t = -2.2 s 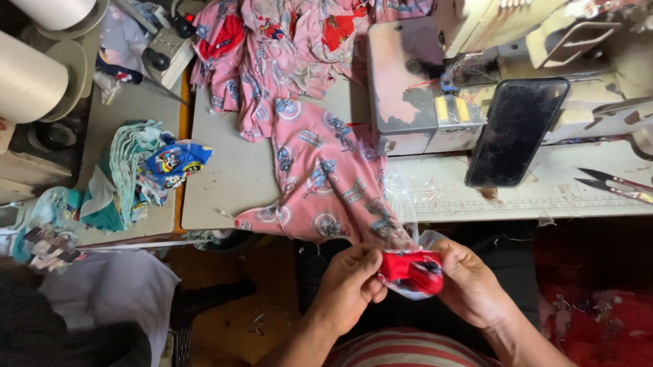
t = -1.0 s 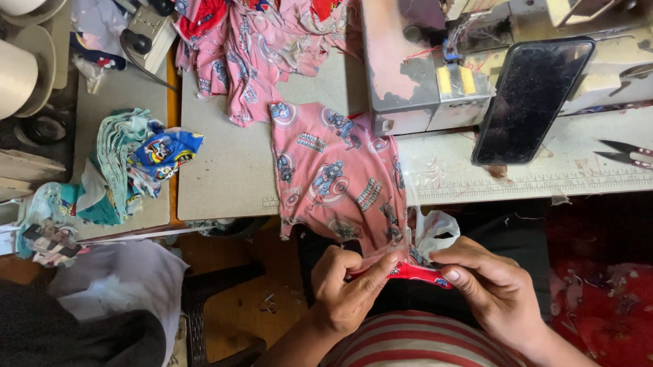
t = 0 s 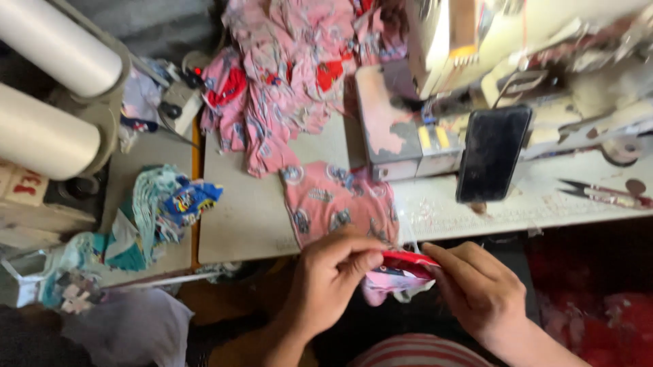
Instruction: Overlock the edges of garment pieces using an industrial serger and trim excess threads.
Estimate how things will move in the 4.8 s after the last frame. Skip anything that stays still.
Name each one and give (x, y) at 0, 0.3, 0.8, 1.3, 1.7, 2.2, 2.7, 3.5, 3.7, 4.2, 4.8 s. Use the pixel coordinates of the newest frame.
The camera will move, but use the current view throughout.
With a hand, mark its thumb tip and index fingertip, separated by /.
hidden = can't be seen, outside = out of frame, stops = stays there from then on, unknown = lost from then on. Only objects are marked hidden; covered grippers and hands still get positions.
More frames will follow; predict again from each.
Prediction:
pink printed child's shirt: (342, 209) (351, 229) (356, 219) (357, 225) (357, 220) (352, 219) (353, 216) (358, 226) (357, 241) (354, 237) (346, 228)
left hand: (378, 248)/(383, 244) (390, 123)/(382, 130) (400, 135)/(396, 130) (403, 131)/(392, 130) (396, 134)/(386, 131) (391, 137)/(390, 133) (394, 144)/(396, 142) (415, 145)/(404, 150) (424, 177)/(405, 176) (401, 192)/(387, 174) (390, 164)/(377, 169)
right hand: (427, 262)/(423, 245) (408, 184)/(407, 214) (429, 202)/(424, 231) (420, 202)/(432, 216) (414, 207)/(417, 195) (420, 211)/(449, 228) (436, 200)/(427, 186) (418, 183)/(412, 187) (407, 205)/(401, 200) (414, 241)/(412, 244) (409, 213)/(403, 215)

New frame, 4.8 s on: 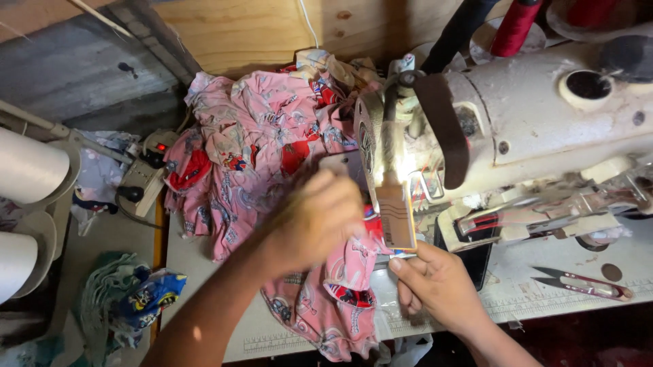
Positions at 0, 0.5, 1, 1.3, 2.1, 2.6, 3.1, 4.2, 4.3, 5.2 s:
pink printed child's shirt: (329, 291) (334, 296) (338, 328) (332, 261) (284, 227) (287, 232) (285, 234) (284, 234) (283, 236) (271, 208)
left hand: (368, 230)/(355, 234) (378, 238)/(377, 230) (400, 279)/(383, 252) (271, 280)/(264, 266) (384, 246)/(370, 234) (403, 297)/(396, 299) (400, 292)/(392, 301) (366, 201)/(366, 190) (385, 213)/(381, 215) (344, 145)/(341, 139)
right hand: (392, 265)/(387, 267) (398, 270)/(401, 277) (400, 288)/(400, 290) (404, 299)/(399, 299) (401, 309)/(395, 301) (407, 294)/(399, 283) (407, 295)/(396, 279) unknown

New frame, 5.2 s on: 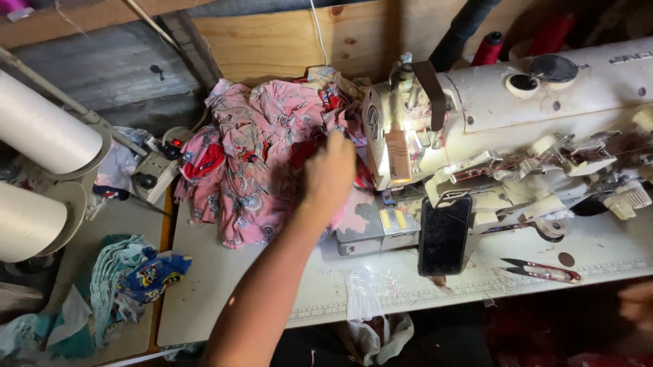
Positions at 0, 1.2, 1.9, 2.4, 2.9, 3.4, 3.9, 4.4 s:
pink printed child's shirt: (276, 204) (297, 221) (300, 221) (299, 221) (297, 225) (293, 226) (297, 225) (296, 215)
red-handled thread snips: (541, 271) (397, 229) (417, 268) (406, 255) (424, 246) (424, 257) (407, 252) (523, 241)
left hand: (346, 151)/(343, 146) (363, 256)/(360, 260) (390, 270)/(389, 260) (376, 259)/(378, 263) (375, 257)/(377, 254) (387, 250)/(391, 244) (380, 248)/(384, 251) (264, 207)/(274, 197)
right hand: (593, 291)/(616, 305) (386, 244)/(393, 234) (396, 278)/(393, 268) (392, 267)/(397, 248) (403, 250)/(396, 257) (404, 258)/(398, 267) (398, 259)/(406, 243) (541, 261)/(528, 237)

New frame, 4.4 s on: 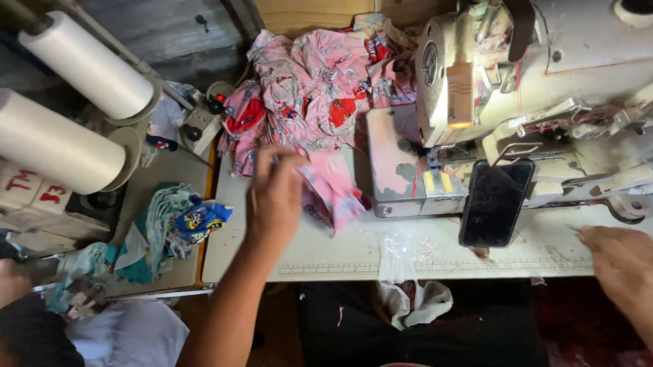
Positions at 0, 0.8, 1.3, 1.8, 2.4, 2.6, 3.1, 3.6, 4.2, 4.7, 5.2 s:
pink printed child's shirt: (324, 183) (301, 208) (349, 211) (341, 217) (347, 217) (351, 218) (361, 231) (353, 231) (360, 239) stops
red-handled thread snips: (582, 232) (565, 214) (626, 217) (545, 251) (558, 231) (564, 223) (604, 225) stops
left hand: (293, 173)/(303, 164) (260, 137)/(254, 117) (400, 280)/(392, 277) (392, 303)/(395, 295) (418, 289)/(427, 264) (418, 285)/(436, 264) (411, 302)/(412, 283) (347, 199)/(342, 183) (403, 286)/(411, 281) (395, 298)/(396, 292) (403, 291)/(404, 279)
right hand: (600, 256)/(588, 228) (379, 251)/(374, 229) (628, 223)/(629, 197) (539, 257)/(552, 235) (471, 268)/(468, 256) (559, 233)/(556, 221) (473, 287)/(458, 265) (442, 298)/(437, 299) (453, 285)/(445, 299) (440, 295)/(447, 317) (442, 308)/(443, 310)

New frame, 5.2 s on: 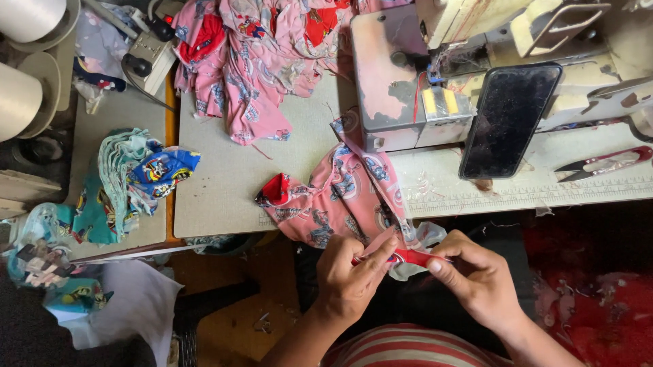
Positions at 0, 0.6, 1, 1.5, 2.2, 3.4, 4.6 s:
pink printed child's shirt: (345, 199) (353, 196) (365, 183) (384, 177) (383, 167) (372, 154) (363, 188)
left hand: (390, 249)/(391, 238) (398, 261)/(402, 243) (394, 225)/(398, 217) (421, 91)/(412, 95) (424, 80)/(417, 78) (412, 99)/(414, 87) (426, 151)/(403, 137)
right hand: (431, 264)/(432, 266) (432, 255)/(430, 232) (455, 229)/(449, 212) (436, 157)/(425, 179) (450, 158)/(438, 183) (487, 140)/(472, 140) (418, 175)/(423, 184)

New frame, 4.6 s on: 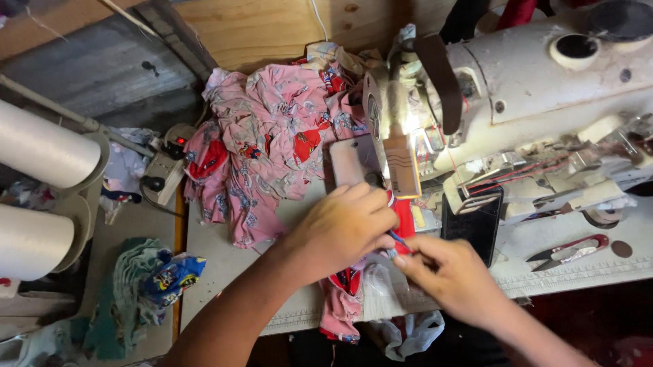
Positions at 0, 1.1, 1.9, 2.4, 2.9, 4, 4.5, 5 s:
pink printed child's shirt: (347, 280) (346, 277) (346, 317) (353, 295) (354, 309) (355, 269) (359, 275) (356, 241)
left hand: (397, 245)/(376, 233) (364, 224)/(358, 225) (399, 265)/(375, 267) (387, 250)/(370, 253) (396, 251)/(371, 262) (329, 194)/(336, 181) (374, 184)/(367, 179) (346, 145)/(339, 128)
right hand: (397, 261)/(404, 269) (393, 262)/(397, 264) (401, 279)/(392, 267) (398, 264)/(397, 258) (406, 283)/(404, 274) unknown

